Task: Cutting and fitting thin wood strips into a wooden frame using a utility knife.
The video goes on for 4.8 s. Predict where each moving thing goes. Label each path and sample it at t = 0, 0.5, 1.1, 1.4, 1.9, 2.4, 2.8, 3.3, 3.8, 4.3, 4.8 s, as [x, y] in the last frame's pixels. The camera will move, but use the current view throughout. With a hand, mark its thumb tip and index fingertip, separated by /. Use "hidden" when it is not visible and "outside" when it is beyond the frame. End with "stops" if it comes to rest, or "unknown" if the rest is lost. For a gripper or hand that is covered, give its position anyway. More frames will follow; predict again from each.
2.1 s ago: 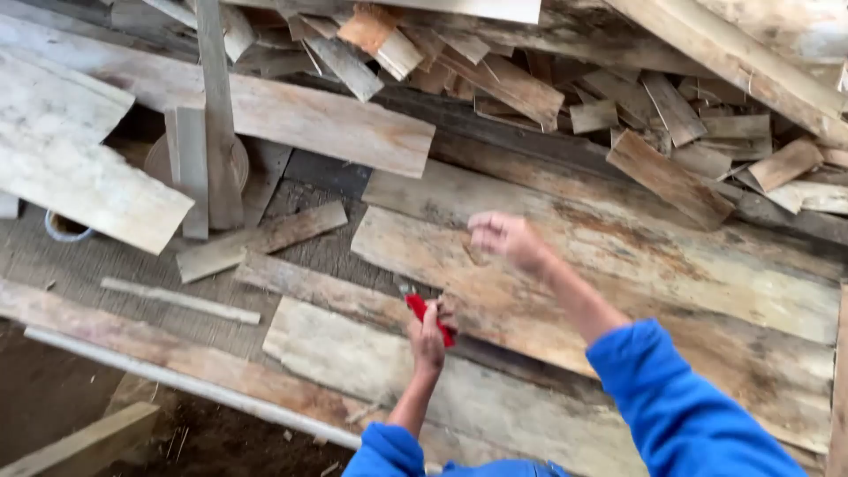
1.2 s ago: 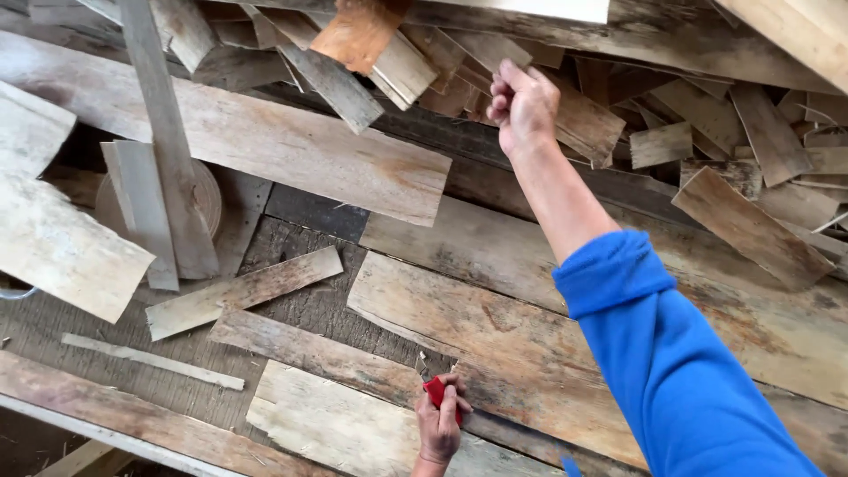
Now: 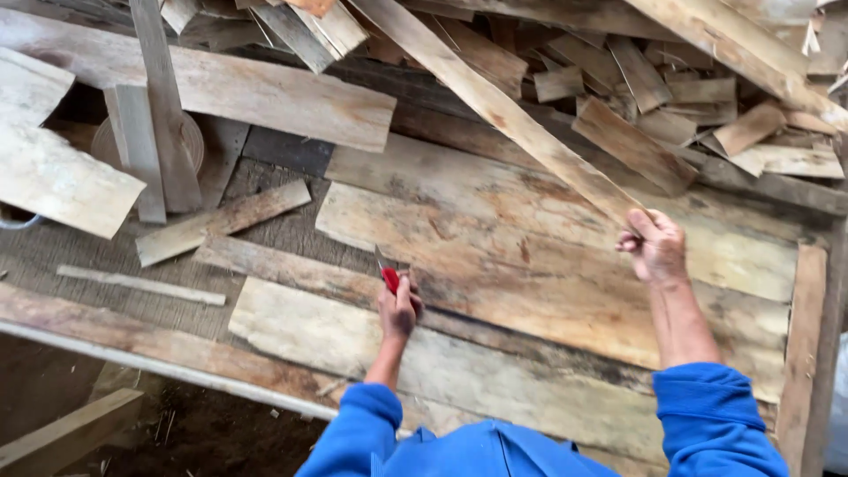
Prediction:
red utility knife: [391, 278] [396, 290] [594, 358] [593, 355] [479, 397] [465, 370] [443, 381] [432, 386] [387, 391] [351, 313] [351, 312]
long narrow wood strip with brown knots: [484, 95] [589, 261] [615, 319] [630, 361] [516, 389] [511, 368] [504, 377] [466, 370] [421, 384] stops
dark-stained wood strip: [457, 325] [457, 325] [457, 325] [457, 325] [457, 325] [457, 325] [457, 325] [457, 325] [461, 334] [432, 324] [437, 325]
left hand: [402, 278]/[412, 279] [417, 292]/[418, 284] [625, 361]/[610, 345] [624, 354]/[610, 362] [509, 390]/[491, 382] [493, 359]/[483, 364] [467, 374]/[459, 380] [453, 372]/[446, 378] [400, 386]/[403, 398] [369, 313]/[368, 315] [364, 303]/[360, 300]
right hand: [632, 209]/[634, 215] outside outside outside outside/[784, 472] [766, 422]/[774, 421] [763, 425]/[761, 418] [768, 421]/[767, 417] [761, 422]/[755, 414] [739, 415]/[755, 409] [742, 418]/[754, 417]

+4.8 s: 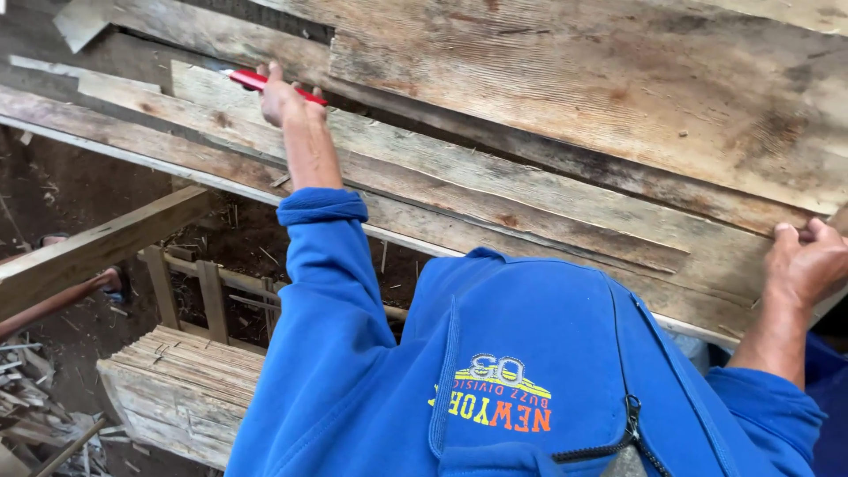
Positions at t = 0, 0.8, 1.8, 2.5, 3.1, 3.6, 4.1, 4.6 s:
red utility knife: [261, 82] [298, 80] [225, 158] [225, 142] [153, 16] [393, 127] [447, 176] [447, 165]
long narrow wood strip with brown knots: [351, 168] [351, 168] [351, 168] [351, 168] [351, 168] [351, 168] [372, 172] [393, 170]
dark-stained wood strip: [424, 113] [423, 109] [390, 148] [404, 155] [417, 2] hidden hidden hidden
left hand: [275, 70]/[273, 67] [318, 55]/[320, 71] [234, 127]/[239, 144] [229, 118]/[236, 134] outside [423, 131]/[416, 119] [449, 187]/[445, 180] [449, 185]/[450, 174]
right hand: [784, 224]/[805, 223] [790, 221]/[809, 226] [796, 218]/[812, 219] [785, 237]/[799, 232] [602, 24]/outside [613, 232]/[620, 207] [666, 258]/[695, 247] [741, 239]/[755, 238]

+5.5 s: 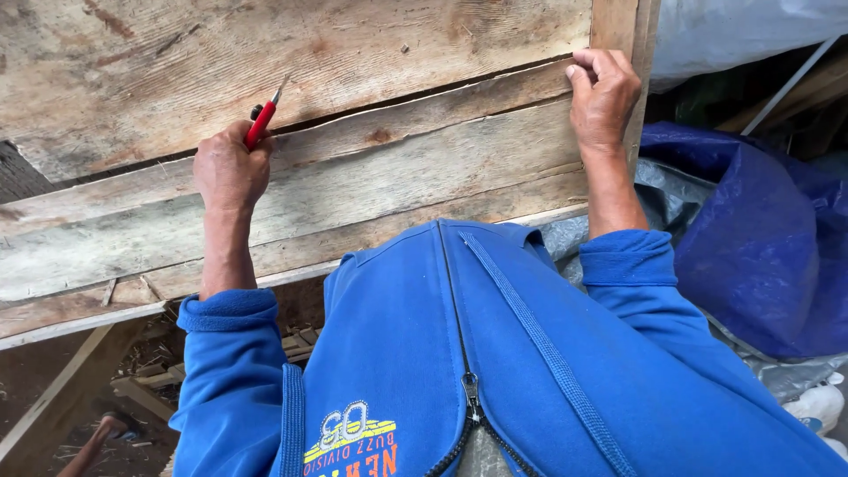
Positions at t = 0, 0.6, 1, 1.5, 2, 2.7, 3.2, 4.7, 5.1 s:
red utility knife: [261, 122] [271, 146] [189, 191] [177, 193] [182, 190] [178, 174] [205, 165] [414, 172] [574, 83]
long narrow wood strip with brown knots: [245, 162] [239, 167] [203, 176] [194, 177] [193, 179] [212, 167] [230, 160] stops
left hand: [267, 137]/[261, 137] [283, 144]/[262, 131] [211, 182]/[202, 180] [209, 185]/[198, 184] [213, 182]/[202, 183] [206, 169]/[198, 175] [229, 156]/[212, 158] [424, 173]/[429, 144] [470, 133]/[449, 102]
right hand: [571, 66]/[573, 57] [571, 67]/[571, 61] [572, 67]/[577, 58] [564, 72]/[581, 56] [573, 61]/[586, 50] [576, 61]/[585, 53] [572, 80]/[583, 63] [458, 198]/[455, 149] [559, 121]/[567, 111]

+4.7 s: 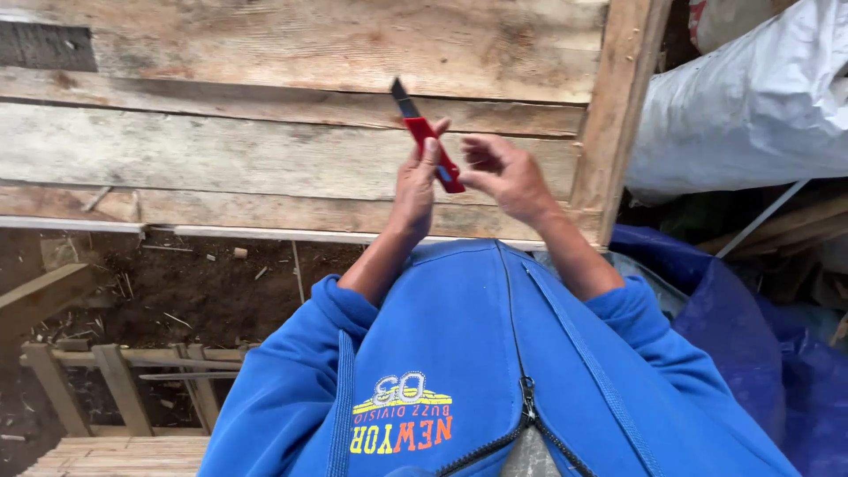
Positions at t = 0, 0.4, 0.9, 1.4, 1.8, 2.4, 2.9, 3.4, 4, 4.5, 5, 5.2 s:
red utility knife: [425, 139] [572, 119] [596, 88] [566, 99] [564, 104] [567, 109] [569, 110] [581, 95] [590, 103] [583, 133] [581, 124] [582, 122]
long narrow wood strip with brown knots: [258, 105] [258, 105] [258, 105] [308, 106] [310, 108] [276, 105] [287, 108] [309, 101] [311, 103] [428, 118] [445, 114] [439, 114]
left hand: [434, 138]/[444, 122] [480, 128]/[469, 97] [437, 110]/[429, 81] [449, 124]/[440, 89] [450, 126]/[438, 91] [429, 113]/[396, 72] [421, 119]/[402, 106] [426, 116]/[405, 92] [425, 115]/[405, 91] [427, 117]/[398, 89] unknown
right hand: [456, 181]/[464, 138] [554, 149]/[563, 142] [585, 107]/[590, 98] [573, 110]/[577, 99] [578, 119]/[579, 109] [583, 118]/[585, 109] [588, 116]/[590, 113] [581, 109]/[591, 96] [582, 114]/[598, 103] [579, 145]/[591, 137] [576, 137]/[587, 134] [576, 138]/[585, 133]

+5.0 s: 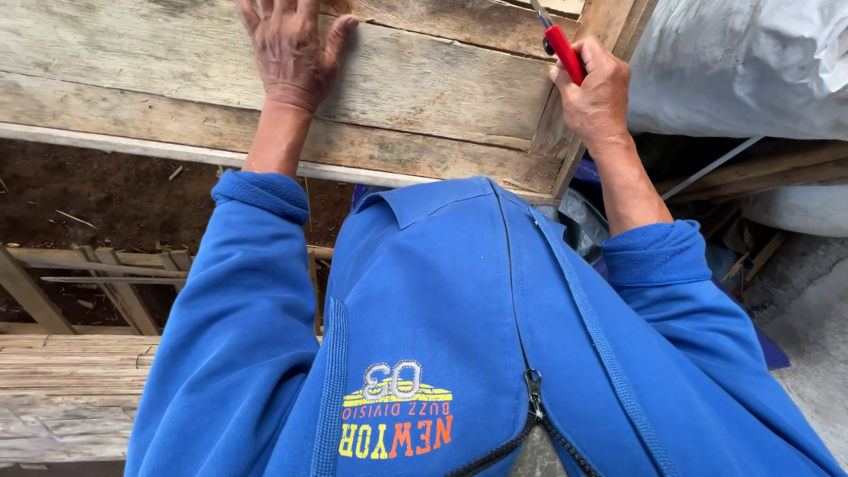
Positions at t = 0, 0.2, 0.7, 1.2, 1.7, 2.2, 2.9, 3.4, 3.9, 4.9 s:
red utility knife: [560, 50] [562, 47] [545, 33] [402, 9] outside outside outside outside outside outside
long narrow wood strip with brown knots: [384, 9] [379, 5] outside outside outside outside outside outside outside outside
right hand: [551, 67]/[564, 66] [551, 68]/[563, 65] [536, 52]/[547, 28] [407, 34]/outside outside outside outside [372, 4]/outside [392, 8]/outside [436, 13]/outside

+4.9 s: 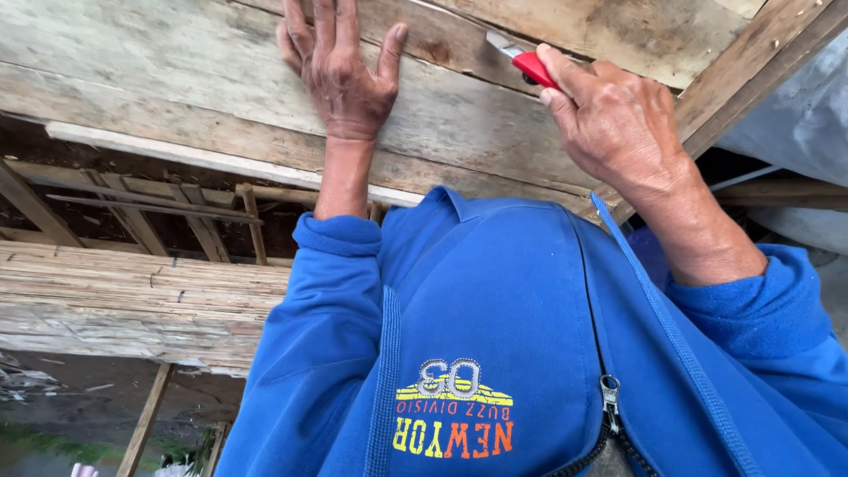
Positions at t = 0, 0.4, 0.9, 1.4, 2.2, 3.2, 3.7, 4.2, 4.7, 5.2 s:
red utility knife: [533, 66] [576, 80] [610, 51] [579, 54] [569, 66] [608, 89] [600, 87] [577, 85] [593, 53] [596, 60]
long narrow wood strip with brown knots: [378, 27] [431, 41] outside outside outside [257, 12] [269, 17] outside outside outside
left hand: [405, 29]/outside [401, 26]/outside [408, 31]/outside [408, 50]/outside [457, 67]/[462, 27] [481, 48]/[474, 66] [489, 40]/[480, 61] [281, 92]/[287, 81] [245, 137]/[208, 126] [303, 5]/outside
right hand: [548, 96]/[546, 46] [596, 107]/[590, 61] [602, 62]/[615, 60] [590, 72]/[587, 61] [574, 79]/[584, 83] [596, 93]/[601, 95] [594, 96]/[603, 100] [564, 105]/[591, 89] [582, 82]/[601, 67] [588, 84]/[601, 84]

